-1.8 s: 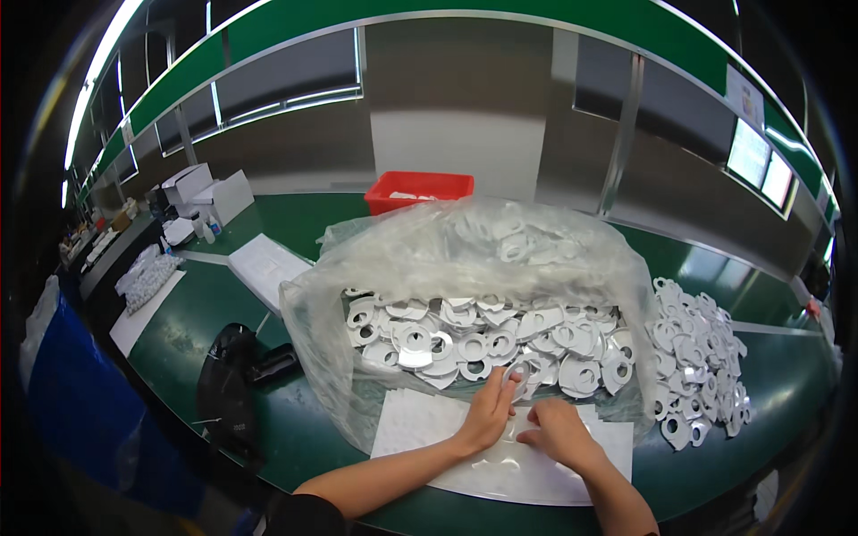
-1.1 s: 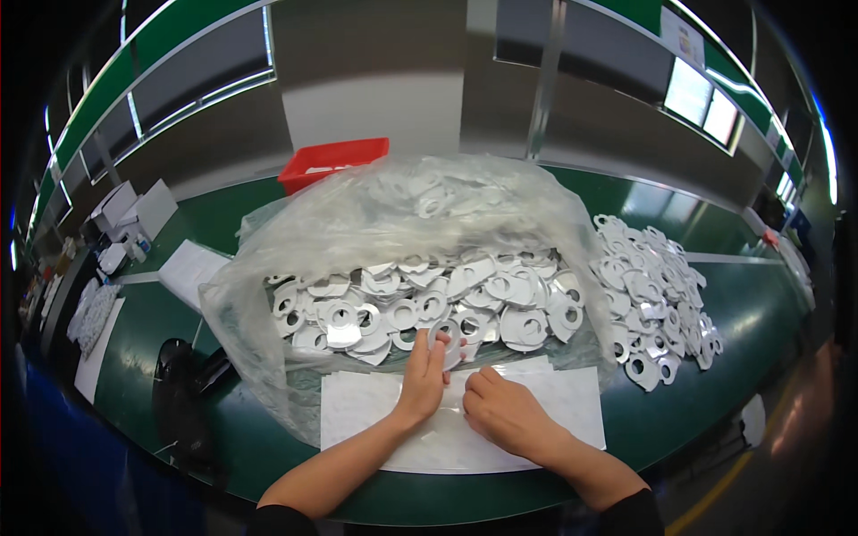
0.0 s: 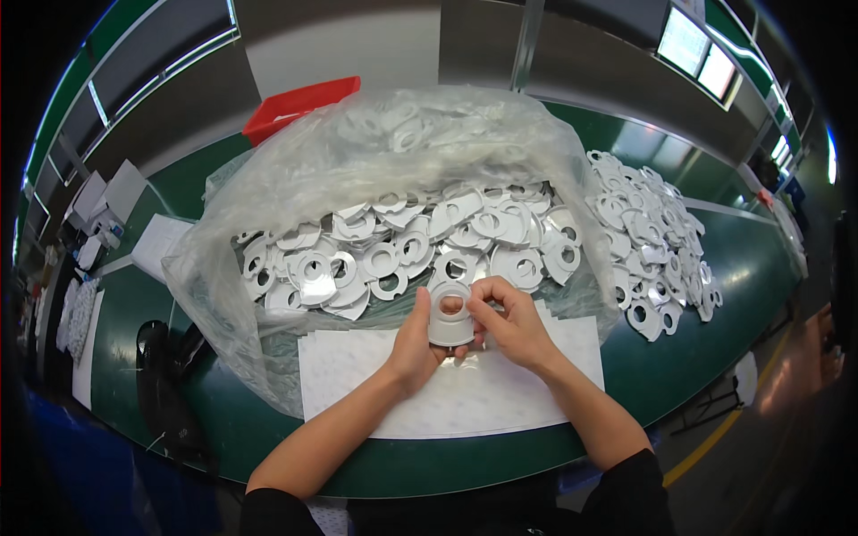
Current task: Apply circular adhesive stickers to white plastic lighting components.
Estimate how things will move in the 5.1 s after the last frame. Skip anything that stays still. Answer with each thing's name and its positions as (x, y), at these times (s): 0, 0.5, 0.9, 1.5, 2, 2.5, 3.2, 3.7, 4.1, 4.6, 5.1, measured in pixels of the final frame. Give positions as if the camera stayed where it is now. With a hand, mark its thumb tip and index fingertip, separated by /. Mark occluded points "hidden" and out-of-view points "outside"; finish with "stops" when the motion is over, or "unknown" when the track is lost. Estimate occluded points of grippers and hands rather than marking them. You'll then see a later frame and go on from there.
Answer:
white plastic lighting component: (450, 315) (449, 316) (450, 316) (448, 315) (458, 324) (464, 335) (514, 269) hidden hidden hidden hidden
white plastic lighting component: (316, 277) (316, 277) (316, 277) (316, 277) (316, 277) (316, 277) (316, 277) (358, 289) (392, 298) (445, 311) (448, 313)
clear ring sticker: (450, 300) (451, 303) (450, 303) (448, 303) (459, 312) (467, 321) hidden hidden hidden hidden hidden
glossy white sticker sheet: (452, 383) (452, 383) (452, 383) (452, 383) (452, 383) (452, 383) (452, 383) (452, 383) (470, 379) stops
left hand: (417, 286)/(470, 306) (416, 287)/(471, 307) (417, 286)/(470, 309) (409, 287)/(462, 307) (423, 295)/(475, 321) (433, 301)/(480, 334) (440, 289)/(439, 281) (338, 280)/(309, 258) (330, 274)/(325, 236) (414, 280)/(440, 301) (415, 284)/(459, 294)
right hand: (470, 303)/(471, 304) (468, 303)/(469, 307) (467, 305)/(469, 309) (470, 307)/(473, 291) (477, 305)/(477, 307) (460, 322)/(497, 317) (549, 255)/(546, 257) (508, 297)/(507, 282) (450, 404)/(441, 366) (462, 404)/(455, 376) (465, 376)/(468, 358)

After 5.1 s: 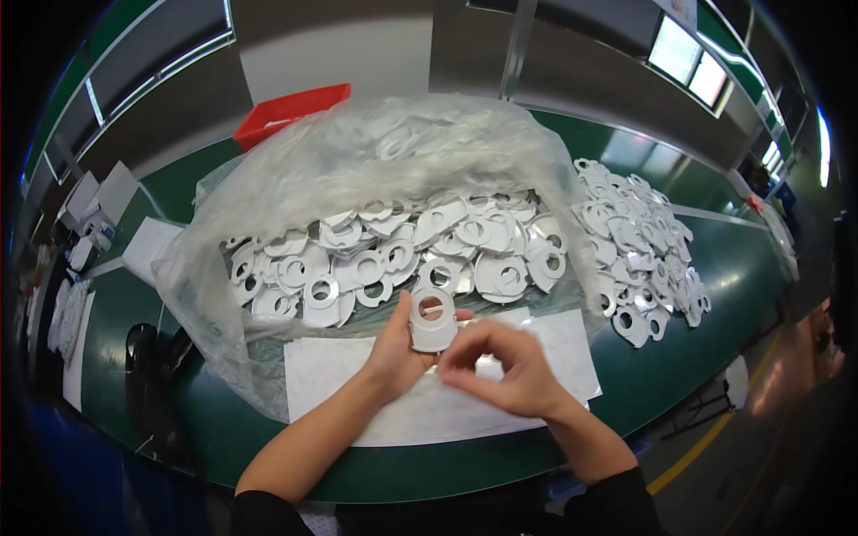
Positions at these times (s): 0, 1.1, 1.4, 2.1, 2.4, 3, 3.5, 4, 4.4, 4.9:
white plastic lighting component: (433, 320) (439, 327) (439, 326) (438, 327) (436, 327) (448, 337) (454, 351) (451, 345) (501, 279) hidden
white plastic lighting component: (320, 297) (320, 297) (320, 297) (320, 297) (320, 297) (320, 297) (320, 297) (320, 297) (320, 297) (349, 292)
clear ring sticker: hidden hidden (440, 313) (438, 314) (433, 313) (448, 321) (460, 333) (454, 335) hidden hidden
left hand: (401, 291)/(445, 302) (408, 293)/(461, 312) (408, 293)/(461, 312) (406, 293)/(451, 312) (442, 318)/(453, 314) (450, 320)/(462, 312) (422, 304)/(474, 318) (417, 296)/(473, 317) (438, 300)/(434, 294) (341, 300)/(318, 284)

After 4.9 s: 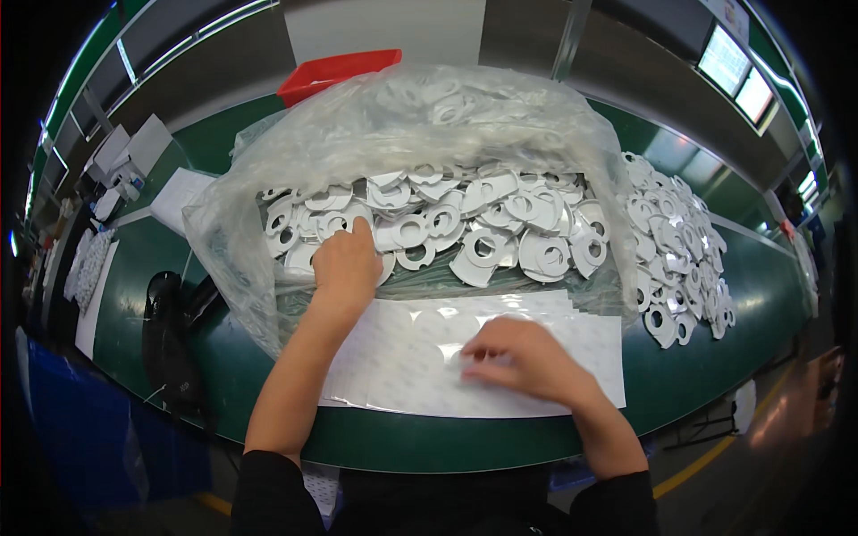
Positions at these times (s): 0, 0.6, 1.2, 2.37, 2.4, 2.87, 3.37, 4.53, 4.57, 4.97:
white plastic lighting component: (394, 251) (440, 246) (481, 291) hidden hidden (484, 302) (484, 303) (496, 321) stops
clear ring sticker: hidden hidden (459, 426) (487, 288) (487, 288) (486, 287) (483, 287) (499, 307) stops
left hand: (380, 260)/(357, 241) (443, 275)/(450, 218) (452, 258)/(502, 271) unknown
right hand: (472, 372)/(471, 350) (475, 408)/(471, 384) (489, 440)/(477, 428) (505, 289)/(512, 277) (506, 289)/(512, 277) (504, 290)/(511, 281) (514, 297)/(516, 276) (509, 293)/(519, 302) (508, 295)/(520, 304) (499, 313)/(530, 307)

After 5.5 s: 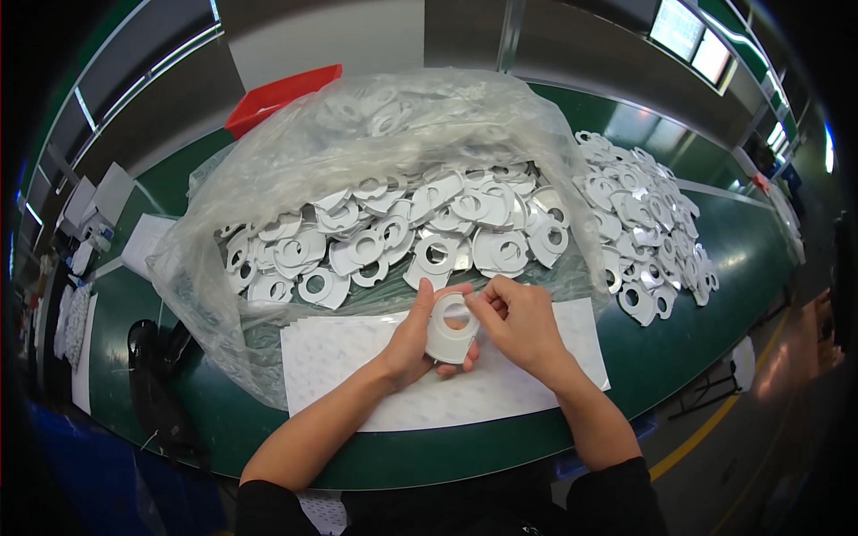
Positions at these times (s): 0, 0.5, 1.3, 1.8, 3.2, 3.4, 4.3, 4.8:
white plastic lighting component: (359, 249) (359, 249) (390, 269) (411, 282) (423, 293) (433, 300) stops
left hand: (420, 275)/(471, 291) (415, 272)/(469, 286) (372, 264)/(366, 251) (378, 257)/(406, 279) (383, 266)/(438, 275) (395, 267)/(451, 285) (396, 270)/(449, 296) (396, 269)/(450, 295)
right hand: (470, 303)/(483, 308) (475, 282)/(474, 300) (423, 380)/(419, 357) (443, 352)/(454, 318) (477, 340)/(485, 333) (459, 298)/(461, 299) stops

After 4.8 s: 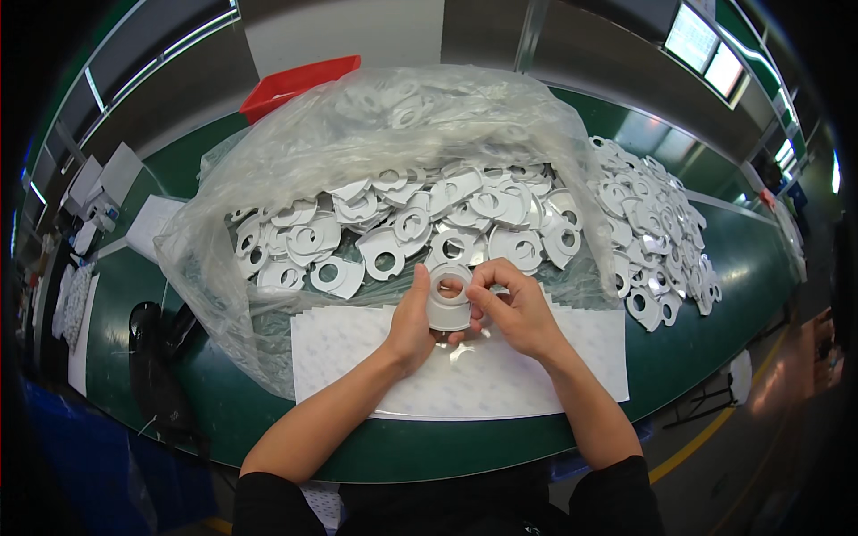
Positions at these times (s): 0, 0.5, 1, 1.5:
left hand: (413, 262)/(464, 291) (414, 262)/(462, 291) (447, 277)/(464, 291) (455, 294)/(463, 276)
right hand: (471, 292)/(473, 298) (470, 291)/(471, 297) (466, 293)/(470, 294) (477, 287)/(472, 272)

